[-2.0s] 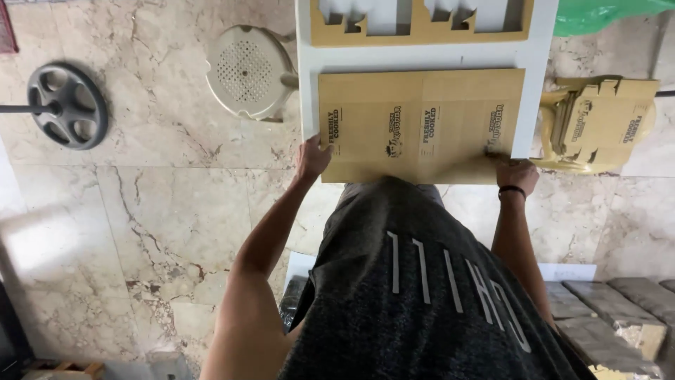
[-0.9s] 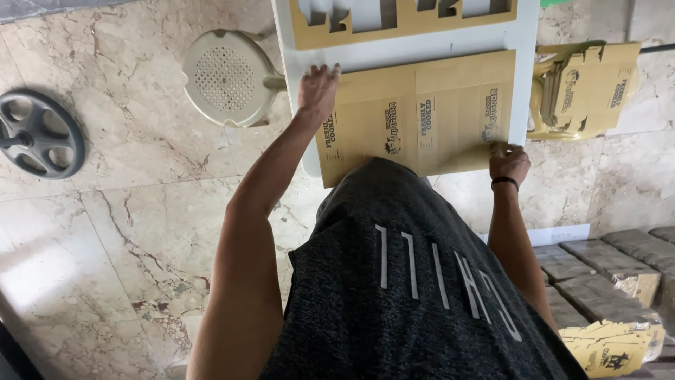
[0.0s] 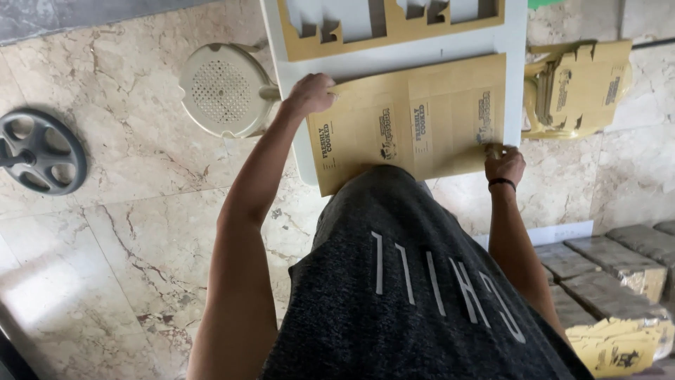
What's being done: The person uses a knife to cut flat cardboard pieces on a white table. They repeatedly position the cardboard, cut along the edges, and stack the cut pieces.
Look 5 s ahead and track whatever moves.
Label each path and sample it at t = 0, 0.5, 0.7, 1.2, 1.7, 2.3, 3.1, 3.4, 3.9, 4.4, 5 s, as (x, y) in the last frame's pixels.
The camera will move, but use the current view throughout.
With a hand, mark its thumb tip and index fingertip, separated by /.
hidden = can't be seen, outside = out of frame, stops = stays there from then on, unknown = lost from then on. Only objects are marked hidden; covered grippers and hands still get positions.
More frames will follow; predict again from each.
bunch of printed brown die-cut cardboard sheets: (409, 122) (410, 123) (410, 122) (419, 121) (423, 131) (409, 130) (411, 146) (410, 156) (412, 147) (407, 157) (415, 146)
left hand: (332, 96)/(332, 87) (346, 96)/(341, 83) (348, 97)/(342, 87) (356, 104)/(340, 91) (366, 116)/(363, 92) (345, 104)/(351, 90) (330, 105)/(333, 102) (324, 126)/(325, 111) (447, 110)/(454, 80) (323, 112)/(310, 106) (310, 114)/(312, 108)
right hand: (491, 152)/(502, 151) (489, 153)/(500, 150) (488, 152)/(500, 148) (401, 98)/(400, 68) (403, 106)/(409, 93) (496, 164)/(508, 165) (474, 177)/(470, 175) (474, 180)/(468, 186) (517, 184)/(488, 176) (470, 185)/(462, 184) (489, 176)/(482, 184)

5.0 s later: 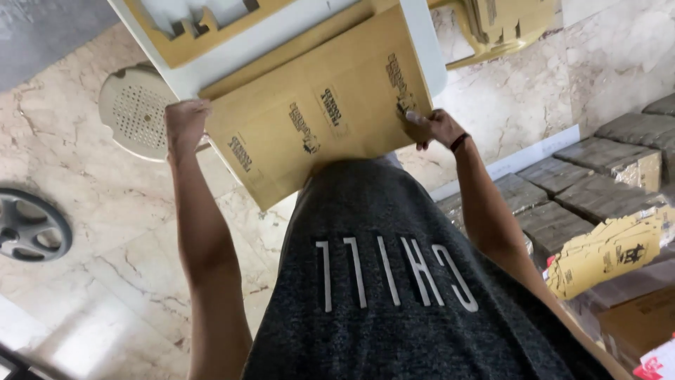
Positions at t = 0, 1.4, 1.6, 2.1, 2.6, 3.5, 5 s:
bunch of printed brown die-cut cardboard sheets: (321, 111) (321, 110) (322, 110) (317, 109) (314, 112) (326, 113) (331, 121)
left hand: (209, 111)/(209, 104) (368, 110)/(369, 56) (369, 109)/(370, 53) (370, 114)/(386, 67) (371, 116)/(380, 76) (317, 71)/(305, 42) (353, 131)/(393, 114)
right hand: (411, 118)/(409, 128) (397, 116)/(415, 124) (394, 126)/(414, 137) (379, 30)/(388, 52) (358, 39)/(374, 69) (353, 153)/(350, 159) (379, 135)/(383, 157)

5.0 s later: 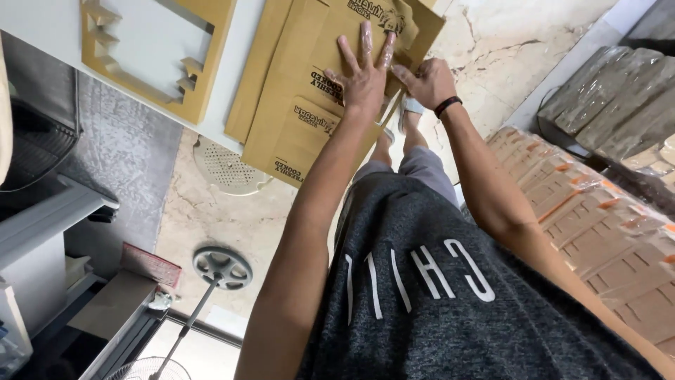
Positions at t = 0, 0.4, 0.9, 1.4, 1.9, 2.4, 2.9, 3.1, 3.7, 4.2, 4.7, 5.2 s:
bunch of printed brown die-cut cardboard sheets: (332, 90) (335, 88) (333, 87) (334, 91) (333, 93) (325, 90) (327, 90) (324, 95) (324, 94) (327, 107) (330, 95) (324, 99)
left hand: (360, 85)/(392, 37) (393, 68)/(376, 2) (374, 64)/(380, 1) (374, 63)/(380, 5) (356, 81)/(372, 20) (350, 72)/(367, 17) (344, 69)/(367, 16) (364, 72)/(371, 20) (341, 79)/(364, 22) (294, 101)/(274, 84) (273, 143)/(249, 125) (328, 187)/(318, 140)
right hand: (394, 70)/(412, 91) (397, 79)/(401, 96) (397, 75)/(398, 83) (393, 69)/(397, 95) (392, 66)/(393, 90) (383, 70)/(387, 69) (389, 56)/(378, 74) (388, 62)/(374, 86) (409, 72)/(410, 74) (375, 146)/(373, 142) (353, 179)/(360, 169) (348, 193)/(360, 195)

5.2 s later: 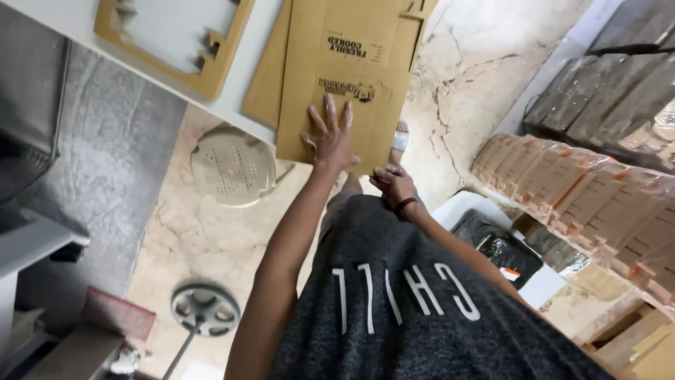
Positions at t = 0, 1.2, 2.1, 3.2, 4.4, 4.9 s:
bunch of printed brown die-cut cardboard sheets: (353, 61) (349, 77) (356, 67) stops
left hand: (357, 156)/(348, 101) (364, 157)/(352, 101) (367, 123)/(353, 75) (381, 120)/(355, 68) (365, 119)/(359, 72) (370, 134)/(367, 84)
right hand: (374, 167)/(387, 169) (376, 148)/(379, 163) (393, 112)/(393, 110) (385, 130)/(392, 137) (382, 121)/(391, 141) (383, 120)/(393, 136)

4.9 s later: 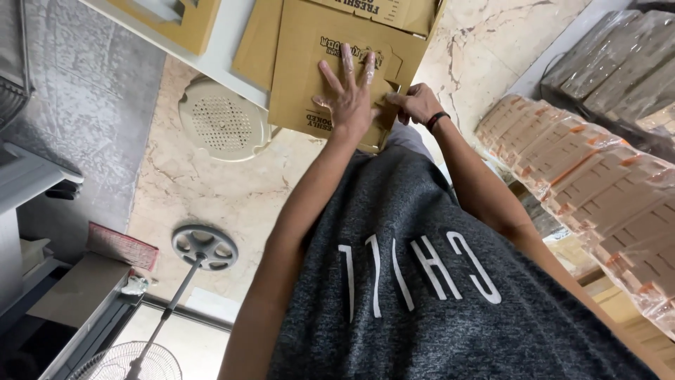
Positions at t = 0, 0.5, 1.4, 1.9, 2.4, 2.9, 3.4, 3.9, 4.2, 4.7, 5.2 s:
bunch of printed brown die-cut cardboard sheets: (359, 23) (359, 21) (357, 25) (354, 28) (354, 27) (351, 26) (354, 33) (352, 33) (349, 26) (354, 15) (386, 22)
left hand: (370, 105)/(370, 49) (389, 68)/(342, 22) (375, 83)/(336, 31) (373, 84)/(337, 30) (368, 83)/(336, 31) (369, 87)/(338, 35) (358, 96)/(340, 42) (356, 101)/(337, 48) (353, 103)/(338, 48) (367, 99)/(338, 44) (318, 41)/(284, 14)
right hand: (385, 93)/(395, 112) (384, 85)/(394, 106) (382, 82)/(398, 100) (384, 90)/(386, 100) (384, 65)/(397, 85) (370, 83)/(374, 76) (375, 88)/(396, 114) (368, 95)/(395, 117) (364, 104)/(383, 114) (385, 88)/(395, 109) (407, 113)/(414, 112)

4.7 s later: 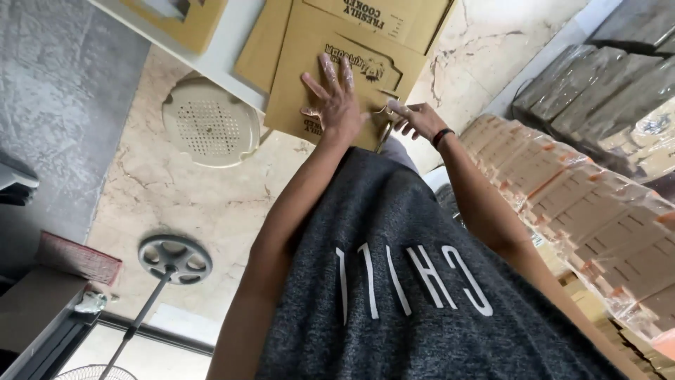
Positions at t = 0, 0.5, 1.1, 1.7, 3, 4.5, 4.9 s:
bunch of printed brown die-cut cardboard sheets: (361, 30) (389, 38) (409, 30) (391, 41) (355, 15) (371, 26) (384, 19)
left hand: (367, 110)/(343, 55) (324, 51)/(291, 22) (390, 108)/(384, 99) (351, 132)/(359, 130) outside (415, 6)/outside (415, 2)/outside
right hand: (388, 100)/(394, 121) (404, 126)/(409, 126) (616, 26)/(535, 46) (520, 30)/(513, 11) outside (439, 12)/(441, 33) (446, 2)/(451, 36)

